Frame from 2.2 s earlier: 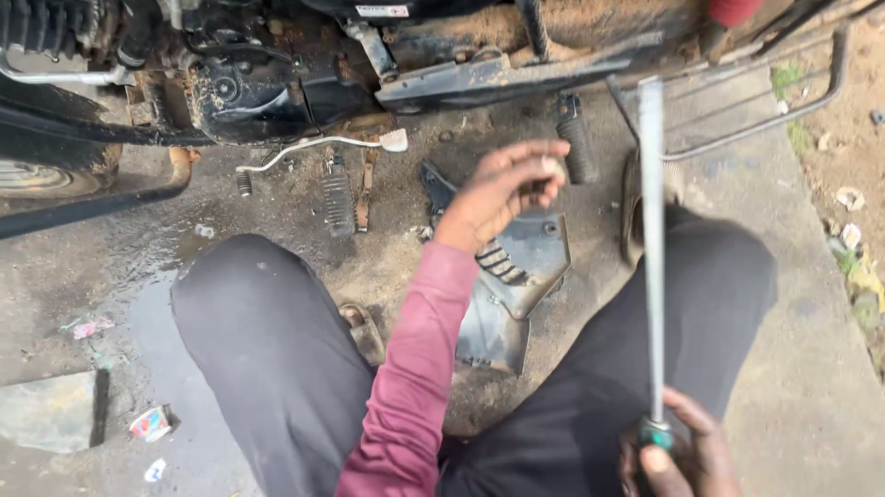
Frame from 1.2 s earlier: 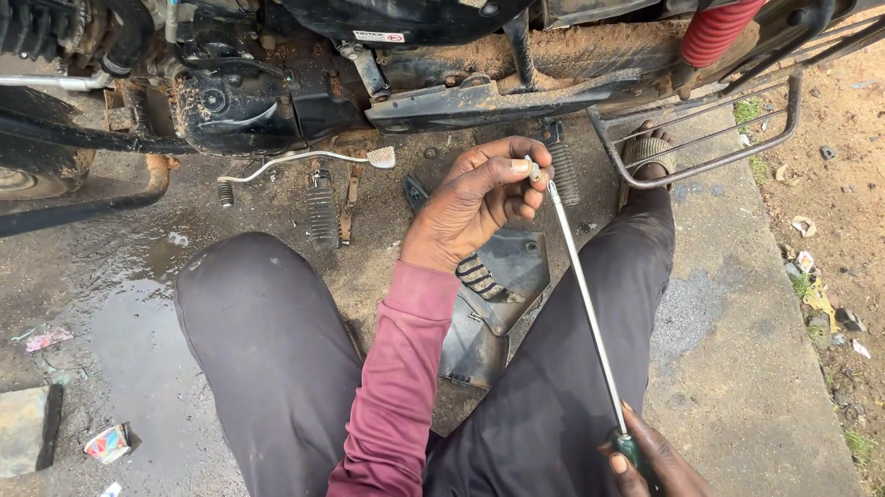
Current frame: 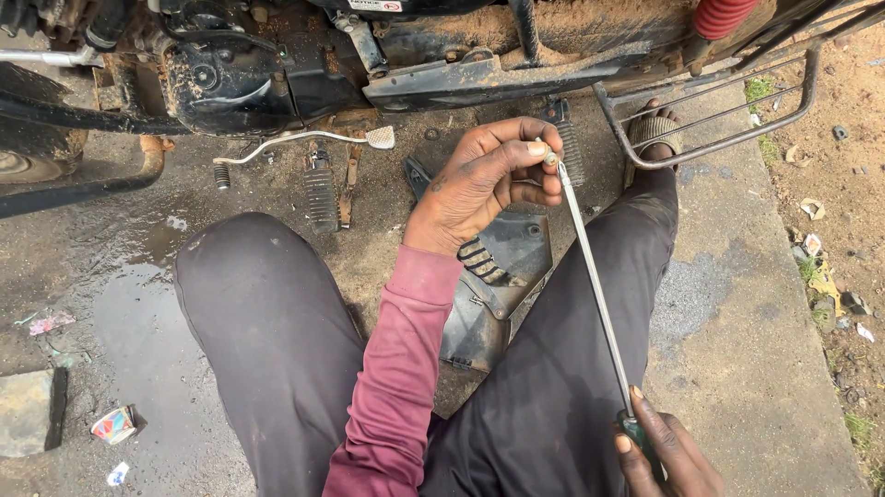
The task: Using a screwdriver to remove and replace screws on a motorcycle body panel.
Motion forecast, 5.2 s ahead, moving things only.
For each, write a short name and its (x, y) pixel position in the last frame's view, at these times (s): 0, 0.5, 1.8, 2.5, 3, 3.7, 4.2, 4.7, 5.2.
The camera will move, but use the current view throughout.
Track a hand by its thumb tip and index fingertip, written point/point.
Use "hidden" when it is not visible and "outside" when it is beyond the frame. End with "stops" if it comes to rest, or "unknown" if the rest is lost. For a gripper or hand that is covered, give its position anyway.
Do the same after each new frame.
long screwdriver with green handle: (608, 329) (612, 328) (616, 322) (609, 182) (618, 158) (650, 154) (644, 155) (632, 181) (654, 169)
small metal screw: (550, 159) (551, 160) (562, 154) outside outside outside outside outside outside
black plastic air filter cover: (401, 6) (401, 6) (401, 6) (401, 6) (401, 6) (401, 6) (401, 6) outside outside
left hand: (538, 145)/(557, 144) (539, 146)/(559, 147) (555, 135)/(573, 141) outside outside outside outside outside outside
right hand: (625, 429)/(636, 394) (626, 431)/(632, 406) (631, 430)/(644, 394) (591, 332)/(619, 278) (607, 297)/(644, 242) (673, 272)/(690, 220) (657, 311)/(670, 253) (625, 327)/(676, 290) (655, 299)/(702, 258)

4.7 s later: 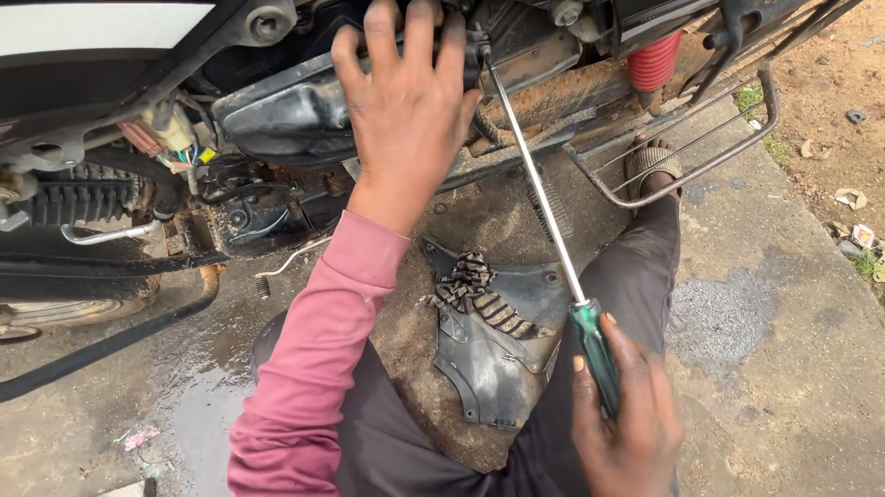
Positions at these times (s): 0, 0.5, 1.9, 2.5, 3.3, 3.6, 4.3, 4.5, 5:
long screwdriver with green handle: (553, 235) (572, 220) (574, 219) (563, 233) (549, 201) (528, 215) (525, 190) (526, 217) (536, 236)
small metal screw: (484, 47) (473, 42) (488, 36) (483, 30) (458, 33) (448, 34) hidden hidden hidden
black plastic air filter cover: (332, 104) (347, 132) (341, 108) (355, 99) stops
left hand: (465, 102)/(446, 18) (472, 95)/(439, 21) (478, 87)/(454, 20) (547, 211)/(569, 200) (583, 289)/(602, 247) (586, 263)/(561, 260) (551, 261)/(554, 240) (551, 252)/(547, 231) (549, 258)/(556, 260)
right hand: (582, 363)/(612, 322) (607, 332)/(632, 288) (602, 332)/(630, 288) (634, 321)/(578, 298) (634, 329)/(610, 313) (561, 382)/(574, 354) (630, 372)/(617, 334) (551, 382)/(576, 344) (585, 331)/(597, 311)

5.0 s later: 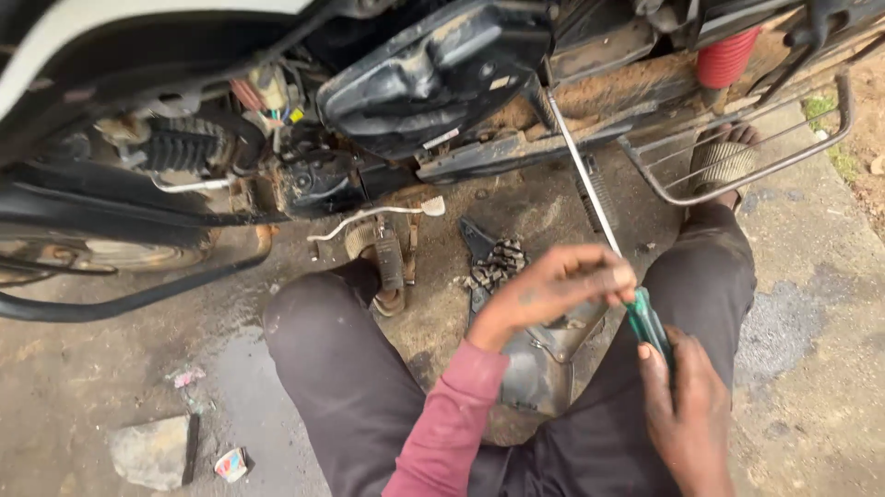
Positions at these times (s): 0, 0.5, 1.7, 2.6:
long screwdriver with green handle: (611, 242) (617, 195) (621, 208) (619, 197)
left hand: (623, 267)/(628, 270) (582, 63)/(585, 31) (575, 51)/(587, 41) (608, 138)/(622, 132)
right hand: (647, 348)/(663, 329) (638, 328)/(659, 309) (632, 335)/(663, 315) (643, 324)/(668, 282)

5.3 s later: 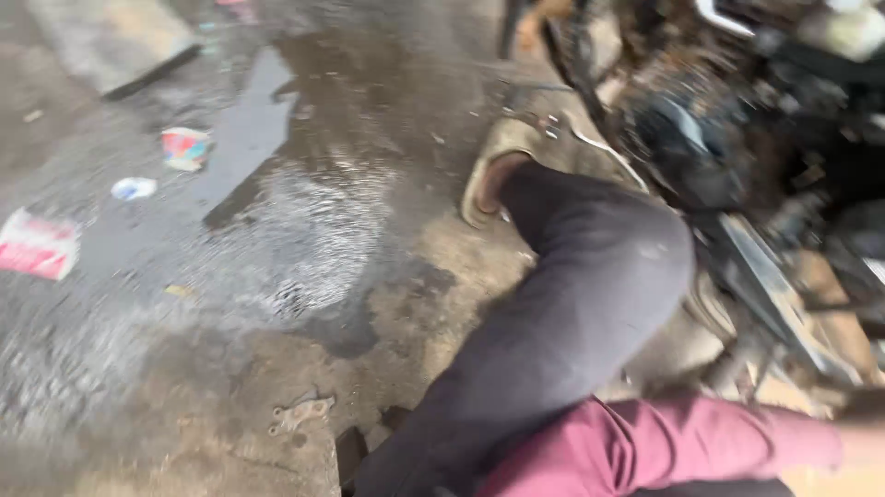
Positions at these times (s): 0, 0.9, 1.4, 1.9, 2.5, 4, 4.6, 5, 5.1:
right hand: (831, 477)/(813, 454) outside outside outside outside outside outside outside outside

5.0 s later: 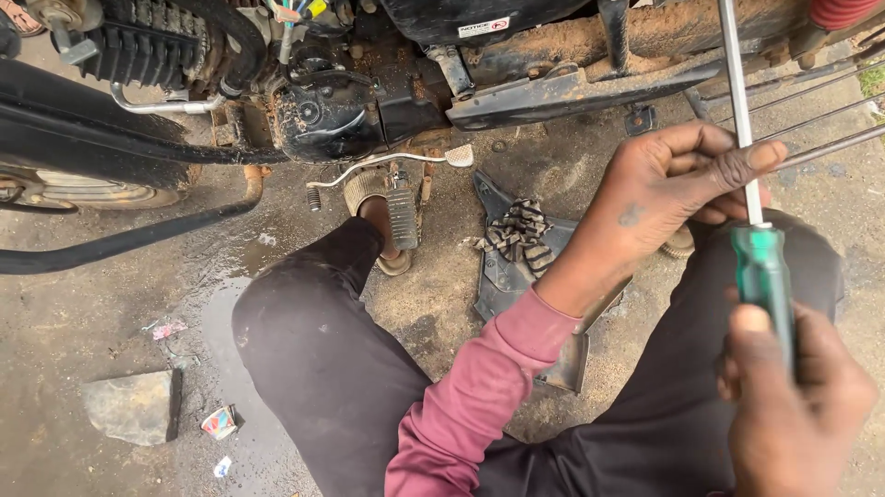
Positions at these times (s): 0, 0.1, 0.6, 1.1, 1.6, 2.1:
long screwdriver with green handle: (748, 159) (756, 163) (771, 162) (759, 167) (756, 179) (647, 338)
left hand: (759, 171)/(744, 184) (748, 170)/(768, 159) (762, 166)/(767, 167) (756, 139)/(781, 139) (751, 119)/(786, 121) (544, 189)/(559, 192)
right hand: (758, 319)/(746, 301) (778, 318)/(756, 298) (807, 321)/(793, 278) (766, 285)/(817, 247) (796, 292)/(745, 258) (680, 397)/(695, 369)

